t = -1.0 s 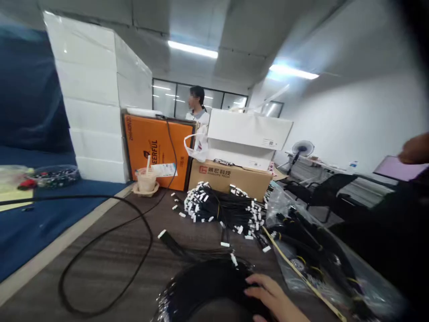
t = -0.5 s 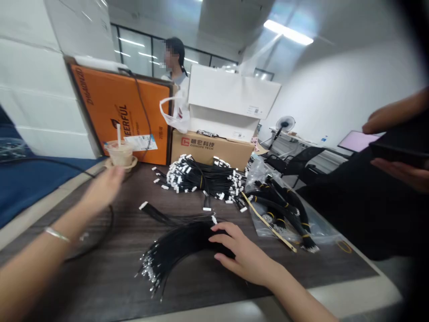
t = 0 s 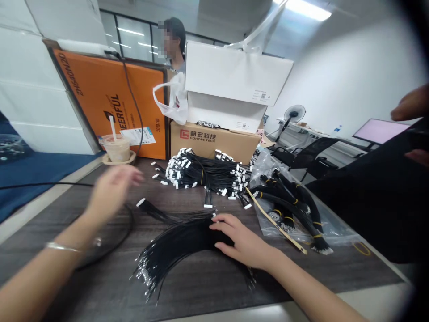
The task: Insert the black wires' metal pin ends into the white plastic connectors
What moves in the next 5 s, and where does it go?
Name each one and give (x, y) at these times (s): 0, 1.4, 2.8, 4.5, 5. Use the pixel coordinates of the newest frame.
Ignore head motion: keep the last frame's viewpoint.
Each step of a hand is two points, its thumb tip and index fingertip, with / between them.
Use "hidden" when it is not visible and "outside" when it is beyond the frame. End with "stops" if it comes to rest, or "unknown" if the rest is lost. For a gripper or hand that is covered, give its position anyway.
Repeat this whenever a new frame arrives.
white connector with black wires attached: (153, 211) (167, 207) (183, 217) (183, 213) (183, 213)
thin wooden stick: (273, 223) (273, 223) (273, 223) (114, 280) hidden
right hand: (220, 246)/(211, 229) (222, 214)/(215, 208) (228, 162)/(228, 157) (205, 264)/(184, 249) (236, 255)/(224, 250)

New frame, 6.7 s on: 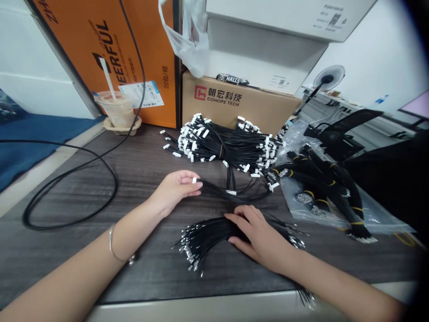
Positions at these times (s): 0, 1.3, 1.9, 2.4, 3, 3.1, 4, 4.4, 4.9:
white connector with black wires attached: (209, 186) (205, 196) (203, 195) (203, 197) (219, 196) (220, 198) (223, 202) (220, 202) (225, 201)
single black wire with metal pins: hidden hidden (222, 219) (225, 209) (232, 199) (233, 199) (235, 204) stops
left hand: (203, 186)/(199, 181) (199, 192)/(202, 185) (199, 194)/(201, 185) (199, 194)/(197, 184) (215, 196)/(205, 185) (216, 198)/(205, 189) (219, 204)/(209, 199) (213, 206)/(207, 200) (219, 202)/(212, 197)
right hand: (231, 241)/(225, 218) (206, 236)/(206, 240) (212, 226)/(210, 225) (226, 206)/(224, 210) (233, 199)/(233, 205) (236, 201)/(236, 207) (236, 206)/(241, 212) stops

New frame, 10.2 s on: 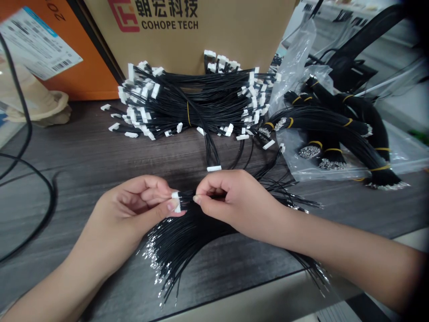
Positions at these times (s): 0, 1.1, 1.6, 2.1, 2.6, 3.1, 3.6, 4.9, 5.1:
single black wire with metal pins: (194, 198) (192, 202) (195, 190) (197, 193) (197, 194) (193, 199) (193, 195) (196, 193) (206, 174)
left hand: (181, 203)/(173, 197) (186, 206)/(179, 196) (183, 203)/(168, 192) (184, 207)/(170, 194) (186, 207)/(171, 194) (188, 206)/(179, 193) (181, 199)/(172, 188) (181, 201)/(171, 191) (179, 197)/(167, 188)
right hand: (200, 201)/(203, 210) (197, 203)/(198, 211) (205, 190)/(203, 197) (204, 195)/(207, 204) (203, 195)/(208, 206) (196, 199)/(201, 204) (199, 194)/(199, 196) (206, 189)/(202, 196) (210, 177)/(207, 183)

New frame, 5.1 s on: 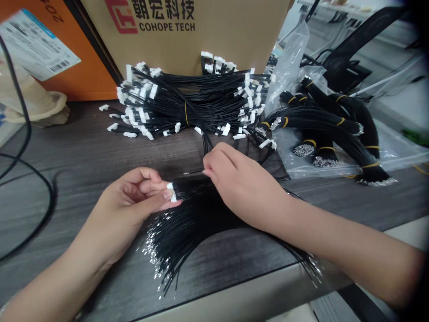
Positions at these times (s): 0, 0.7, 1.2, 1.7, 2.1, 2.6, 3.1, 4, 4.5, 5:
white connector with black wires attached: (182, 191) (185, 193) (186, 198) (181, 188) (182, 188) (174, 186) (175, 186) (174, 185) (172, 183) (182, 193)
single black wire with metal pins: (203, 172) (196, 190) (191, 196) hidden hidden hidden hidden hidden hidden hidden
single black wire with metal pins: hidden hidden hidden hidden (180, 233) (197, 185) (196, 184) (191, 192) (191, 185) (191, 190)
left hand: (177, 195)/(165, 186) (179, 197)/(167, 185) (181, 201)/(174, 192) (173, 190)/(166, 182) (175, 192)/(166, 185) (169, 189)/(162, 179) (166, 187)/(161, 176) (167, 187)/(159, 177) (167, 185)/(159, 177) (179, 195)/(170, 187)
right hand: (207, 175)/(204, 181) (201, 190)/(202, 194) (195, 194)/(196, 197) (182, 238)/(186, 237) (181, 232)/(184, 236) (201, 189)/(205, 197) (202, 184)/(205, 192) (198, 191)/(200, 199) (199, 186)/(197, 192) (198, 188)/(195, 192)

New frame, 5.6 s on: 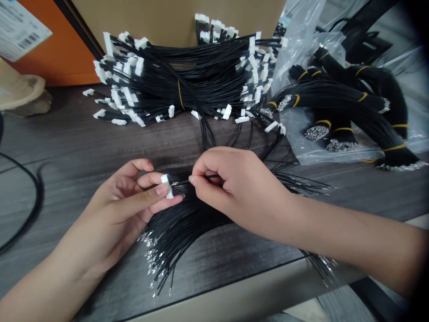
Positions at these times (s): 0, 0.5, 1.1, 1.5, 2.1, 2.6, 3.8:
white connector with black wires attached: (176, 186) (176, 185) (176, 186) (178, 182) (170, 175) stops
single black wire with metal pins: hidden hidden hidden hidden hidden (172, 210) (195, 178)
left hand: (170, 189)/(157, 170) (172, 189)/(155, 170) (174, 190)/(159, 176) (175, 190)/(161, 176) (163, 182)/(151, 170) stops
right hand: (197, 178)/(203, 189) (195, 184)/(203, 195) (193, 186)/(198, 198) (192, 187)/(191, 190) (176, 223)/(178, 226) (177, 208)/(177, 214) (202, 179)/(208, 188)

